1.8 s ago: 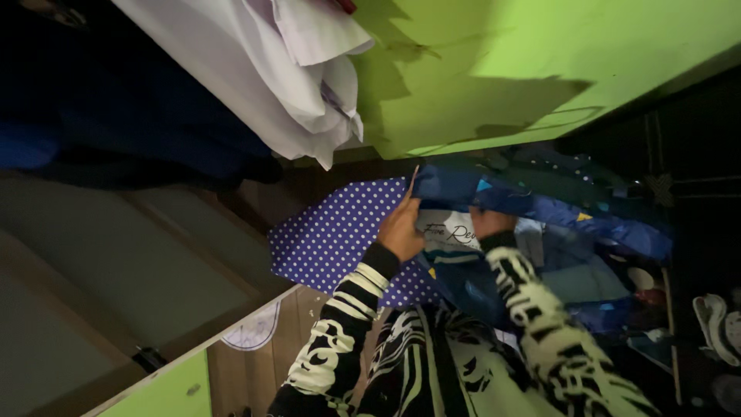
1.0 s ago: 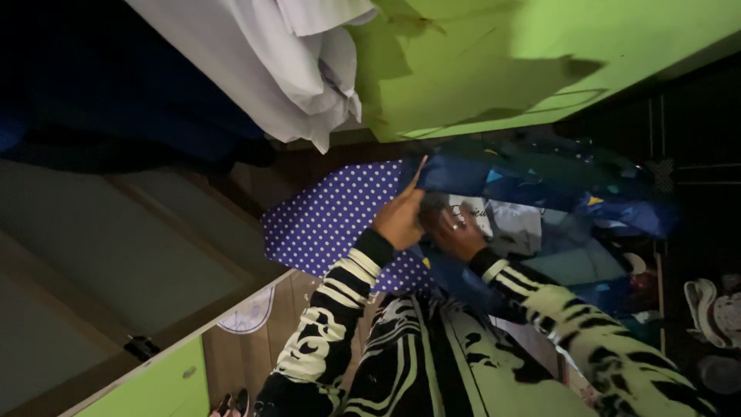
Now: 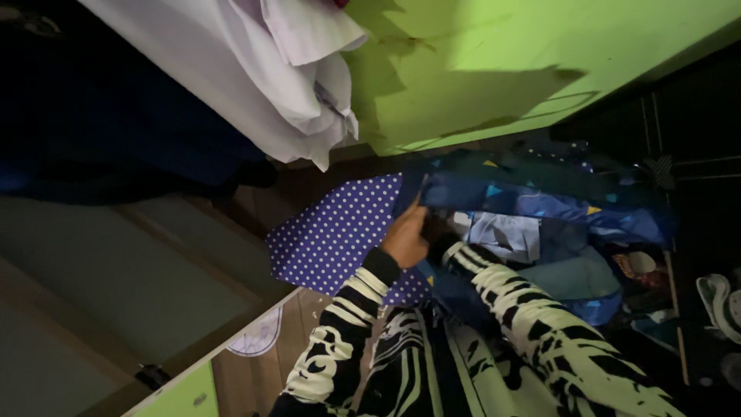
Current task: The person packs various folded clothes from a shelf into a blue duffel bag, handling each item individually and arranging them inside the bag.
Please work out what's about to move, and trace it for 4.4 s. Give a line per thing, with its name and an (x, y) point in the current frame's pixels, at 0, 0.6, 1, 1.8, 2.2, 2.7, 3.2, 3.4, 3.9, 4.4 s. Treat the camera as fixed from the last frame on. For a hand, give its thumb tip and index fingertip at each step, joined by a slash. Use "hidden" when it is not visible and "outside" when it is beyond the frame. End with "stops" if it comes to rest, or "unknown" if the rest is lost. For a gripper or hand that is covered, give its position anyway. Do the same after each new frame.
blue duffel bag: (533, 237) (532, 222) (538, 242) (503, 216) (525, 198) stops
white and blue shirt with script lettering: (459, 222) hidden hidden hidden hidden hidden hidden hidden (454, 202) (454, 202)
black garment with orange flecks: hidden hidden hidden hidden outside outside outside outside outside (566, 284)
left hand: (421, 234)/(434, 191) (417, 222)/(432, 184) (431, 240)/(445, 203) (529, 245)/(538, 211) outside outside outside outside outside (532, 225)/(566, 251)
right hand: (410, 225)/(403, 205) (412, 190)/(410, 165) (417, 217)/(415, 189) (534, 254)/(541, 231) outside outside outside outside outside (588, 289)/(592, 258)

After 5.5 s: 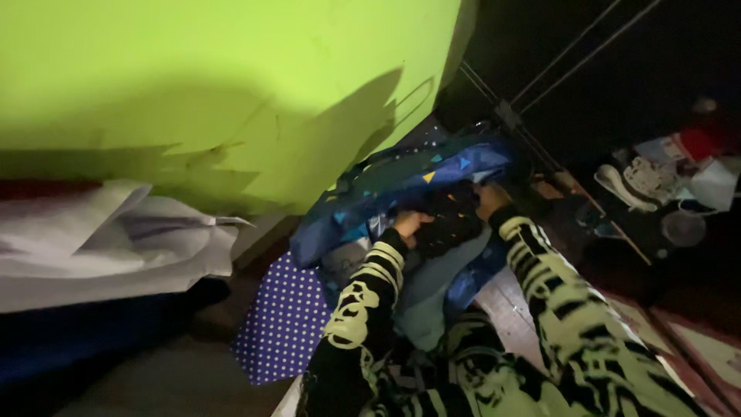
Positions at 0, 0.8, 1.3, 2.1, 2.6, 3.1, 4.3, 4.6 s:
blue duffel bag: (405, 232) (401, 227) (395, 220) (388, 218) (387, 214) (379, 170) stops
black garment with orange flecks: (447, 220) (450, 202) (451, 196) (440, 185) (426, 184) (417, 163) stops
left hand: (431, 218)/(435, 214) (449, 195)/(436, 185) (458, 211)/(452, 173) (453, 208)/(462, 186) (446, 212)/(444, 185) (523, 174)/(529, 158) outside outside
right hand: (471, 204)/(472, 188) (493, 199)/(477, 173) (487, 199)/(469, 166) (484, 193)/(467, 158) (475, 196)/(471, 164) (546, 181)/(555, 157) outside outside

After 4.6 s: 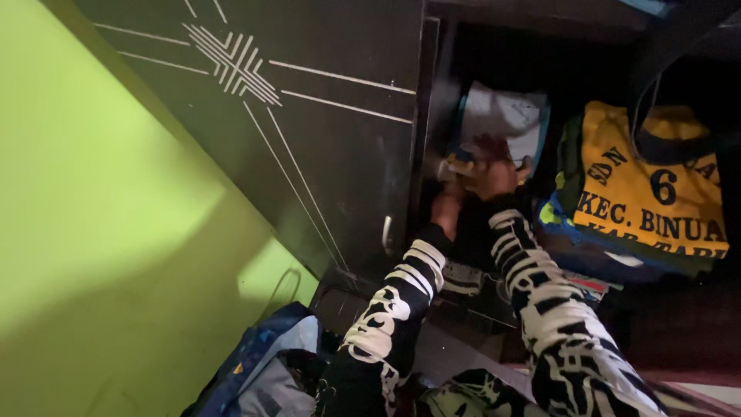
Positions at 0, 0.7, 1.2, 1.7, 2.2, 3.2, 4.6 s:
blue duffel bag: (264, 373) (264, 373) (264, 373) (264, 373) (264, 373) outside (296, 358)
light grey folded garment: (501, 125) (442, 285) outside (296, 416) (306, 389) (295, 379) (317, 361)
left hand: (452, 180)/(464, 184) (399, 249)/(440, 243) outside (295, 411)/(284, 385) (312, 379)/(313, 378) (327, 363)/(320, 350) (385, 315)/(388, 298)
right hand: (464, 181)/(473, 147) (474, 300)/(491, 273) outside/(349, 390) (317, 400)/(311, 376) (334, 383)/(323, 362) (337, 375)/(326, 363) (400, 313)/(397, 296)

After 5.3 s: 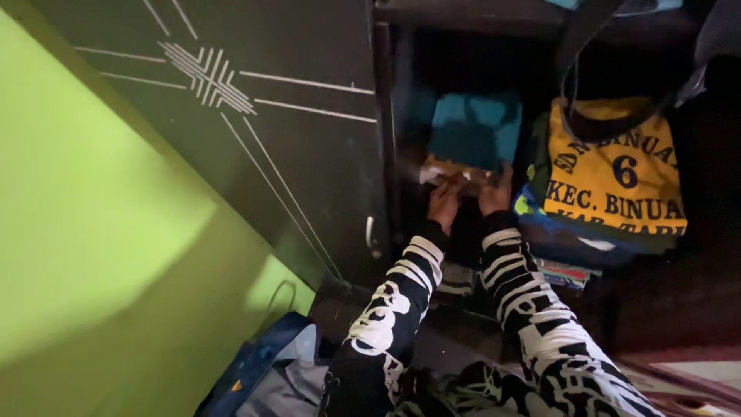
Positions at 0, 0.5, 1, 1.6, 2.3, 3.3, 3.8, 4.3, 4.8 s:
blue duffel bag: (264, 376) (264, 376) (264, 376) (264, 376) (264, 376) outside outside outside outside
teal folded garment: (475, 132) (475, 131) (478, 157) (406, 253) (245, 410) (307, 385) (303, 375) (307, 378) (316, 368)
left hand: (459, 185)/(464, 177) (463, 178)/(467, 170) (456, 173)/(477, 170) (329, 317)/(335, 293) outside (253, 399)/(236, 384) (276, 391)/(281, 372) (272, 403)/(278, 370) (284, 377)/(273, 360)
right hand: (482, 174)/(504, 156) (491, 172)/(504, 156) (480, 225)/(476, 204) (376, 281)/(367, 270) outside/(193, 412) (281, 414)/(272, 381) (276, 416)/(266, 383) (278, 415)/(260, 385) outside/(253, 389)

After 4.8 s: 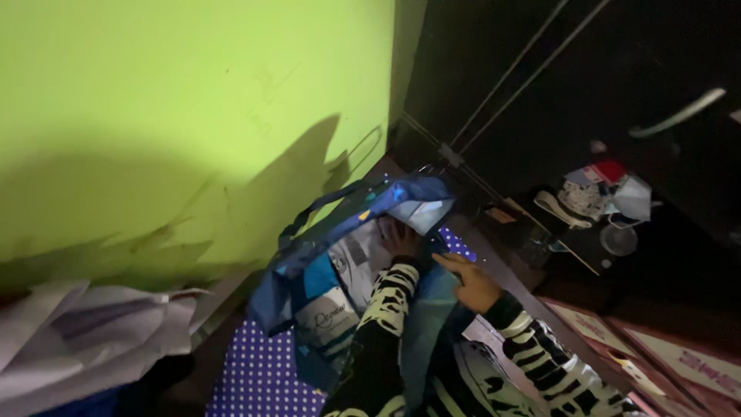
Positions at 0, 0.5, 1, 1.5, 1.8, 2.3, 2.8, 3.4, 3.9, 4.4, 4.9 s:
blue duffel bag: (357, 280) (355, 296) (415, 201) stops
teal folded garment: (419, 243) (396, 244) (399, 236) (403, 227) stops
navy garment with yellow band: outside outside outside outside outside outside outside (568, 262) (396, 322) (392, 288) (371, 299)
left hand: (426, 247)/(414, 228) (412, 263)/(410, 239) (518, 215)/(508, 190) (696, 100)/(693, 78) (675, 96)/(678, 78) (666, 97)/(670, 80) (673, 81)/(680, 79) (516, 258)/(545, 258) (359, 346)/(381, 339) (339, 313)/(339, 305) (339, 303)/(345, 296)
right hand: (460, 288)/(436, 254) (443, 270)/(438, 244) (570, 182)/(564, 169) (736, 36)/outside (738, 23)/outside outside outside (593, 286)/(643, 255) (428, 330)/(413, 319) (396, 291)/(387, 290) (383, 296)/(380, 293)

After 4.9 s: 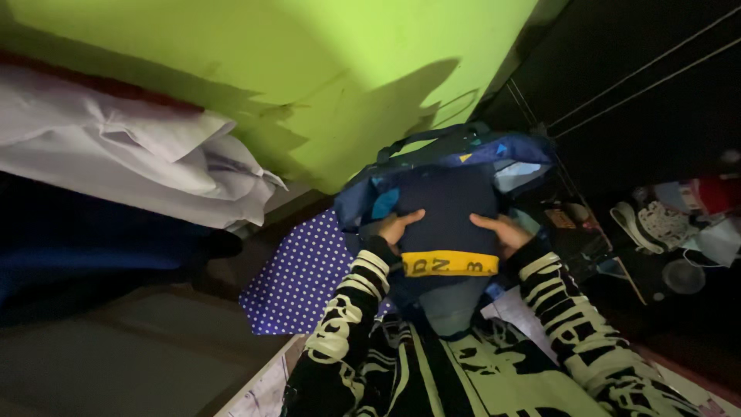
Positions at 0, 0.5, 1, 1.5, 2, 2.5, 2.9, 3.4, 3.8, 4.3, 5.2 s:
blue duffel bag: (442, 220) (442, 220) (456, 220) (454, 216) (457, 214) (432, 220) (435, 216) (445, 232) (399, 258) (399, 226) (399, 226)
navy garment with yellow band: (448, 222) (442, 215) (443, 225) (448, 210) (454, 207) (451, 216) (438, 209) (438, 209) (438, 209) (438, 209) hidden
left hand: (423, 212)/(424, 210) (414, 208)/(404, 199) (379, 235)/(373, 223) (382, 259)/(374, 214) (425, 229)/(413, 202) (450, 217)/(450, 186) (404, 218)/(392, 216) (342, 249)/(335, 248) (314, 284)/(307, 290) (375, 262)/(362, 249) outside
right hand: (471, 219)/(461, 219) (463, 211)/(459, 203) (441, 208)/(439, 201) (456, 200)/(458, 185) (456, 198)/(468, 170) (502, 211)/(512, 184) (507, 198)/(544, 182) (498, 190)/(511, 196) (471, 206)/(483, 209) (482, 219)/(494, 202) outside

